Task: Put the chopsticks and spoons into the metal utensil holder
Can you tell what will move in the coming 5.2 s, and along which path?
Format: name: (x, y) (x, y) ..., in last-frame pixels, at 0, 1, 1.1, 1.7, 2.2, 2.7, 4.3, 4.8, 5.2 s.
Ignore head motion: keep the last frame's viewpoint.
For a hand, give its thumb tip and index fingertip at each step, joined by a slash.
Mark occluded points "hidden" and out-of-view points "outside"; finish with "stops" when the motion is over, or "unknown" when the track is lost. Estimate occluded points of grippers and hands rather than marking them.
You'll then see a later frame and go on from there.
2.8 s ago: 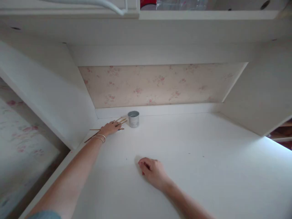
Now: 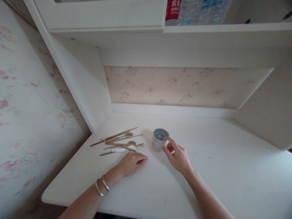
light wooden chopstick: (122, 146) (122, 144) (122, 144) (143, 116) (161, 114) (161, 120) (164, 126) stops
light wooden chopstick: (125, 145) (125, 145) (125, 145) (125, 145) (125, 145) (125, 145) (115, 146) (117, 148) (132, 133)
left hand: (146, 160)/(149, 162) (122, 145)/(122, 148) (122, 144)/(122, 146) (148, 118)/(146, 117) (165, 116)/(162, 115) (162, 125)/(161, 124) unknown
right hand: (164, 147)/(164, 140) (171, 142)/(169, 146) (171, 142)/(168, 146) (175, 140)/(171, 143) (174, 140)/(170, 142) (172, 141)/(169, 143) (133, 145)/(133, 145) (132, 146)/(132, 147) (137, 131)/(137, 131)

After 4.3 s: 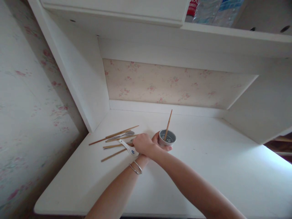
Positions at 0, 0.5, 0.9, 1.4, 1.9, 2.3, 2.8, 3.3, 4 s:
light wooden chopstick: (120, 145) (122, 148) (139, 132) (180, 111) (182, 123) (177, 126) hidden hidden hidden
right hand: (137, 144)/(137, 144) (136, 145)/(136, 146) (143, 130)/(142, 130) (180, 106)/(188, 93) (177, 121)/(174, 118) (171, 124)/(167, 123) (168, 126)/(163, 126) (172, 140)/(171, 127) (166, 147)/(168, 134)

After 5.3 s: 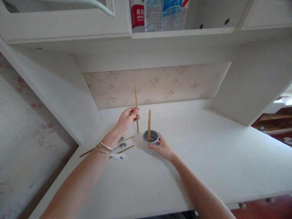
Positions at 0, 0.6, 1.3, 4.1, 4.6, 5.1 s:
light wooden chopstick: (137, 110) (147, 125) (148, 126) hidden hidden hidden
dark wooden chopstick: (93, 149) (93, 149) (93, 149) (114, 116) (163, 118) (153, 126)
left hand: (138, 111)/(139, 111) (148, 128)/(148, 128) (147, 127)/(147, 128) (153, 147)/(152, 138) (156, 150)/(152, 136) (156, 150)/(152, 135)
right hand: (148, 147)/(150, 133) (148, 147)/(150, 132) (148, 147)/(150, 133) (116, 110)/(117, 109) (164, 115)/(165, 114) (155, 125)/(153, 127)

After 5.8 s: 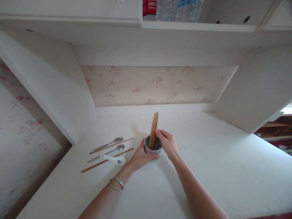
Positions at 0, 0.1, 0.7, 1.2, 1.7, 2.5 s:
light wooden chopstick: (112, 145) (112, 145) (112, 145) (112, 145) (113, 145) (129, 114)
left hand: (159, 157)/(153, 138) (159, 157)/(153, 138) (160, 158)/(154, 139) (158, 162)/(148, 138) (114, 142)/(113, 145) (131, 115)/(132, 114)
right hand: (156, 130)/(153, 132) (158, 130)/(153, 133) (166, 130)/(157, 132) stops

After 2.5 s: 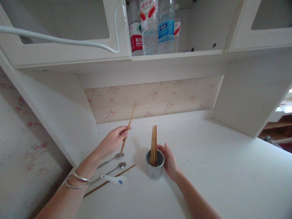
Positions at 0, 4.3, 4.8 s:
dark wooden chopstick: (110, 181) (121, 167) (127, 138)
right hand: (166, 144)/(155, 147) (128, 157)/(128, 157) (128, 136)/(127, 136)

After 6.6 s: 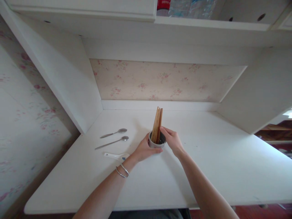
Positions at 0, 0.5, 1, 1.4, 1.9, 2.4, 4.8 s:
oval metal spoon: (114, 133) (114, 133) (114, 133) (114, 133) (114, 133) (114, 133) (165, 118)
long round metal spoon: (112, 142) (112, 142) (115, 141) (122, 131) (157, 126) (154, 131) (153, 130)
left hand: (163, 151)/(158, 133) (164, 154)/(162, 136) (122, 142)/(122, 141) (127, 127)/(126, 130) (158, 121)/(156, 123) (153, 132)/(152, 129) (159, 145)/(156, 133)
right hand: (161, 128)/(157, 126) (155, 148)/(159, 131) (156, 148)/(159, 132) (156, 148)/(159, 132) (156, 148)/(159, 133) (155, 148)/(159, 132) (163, 116)/(163, 118)

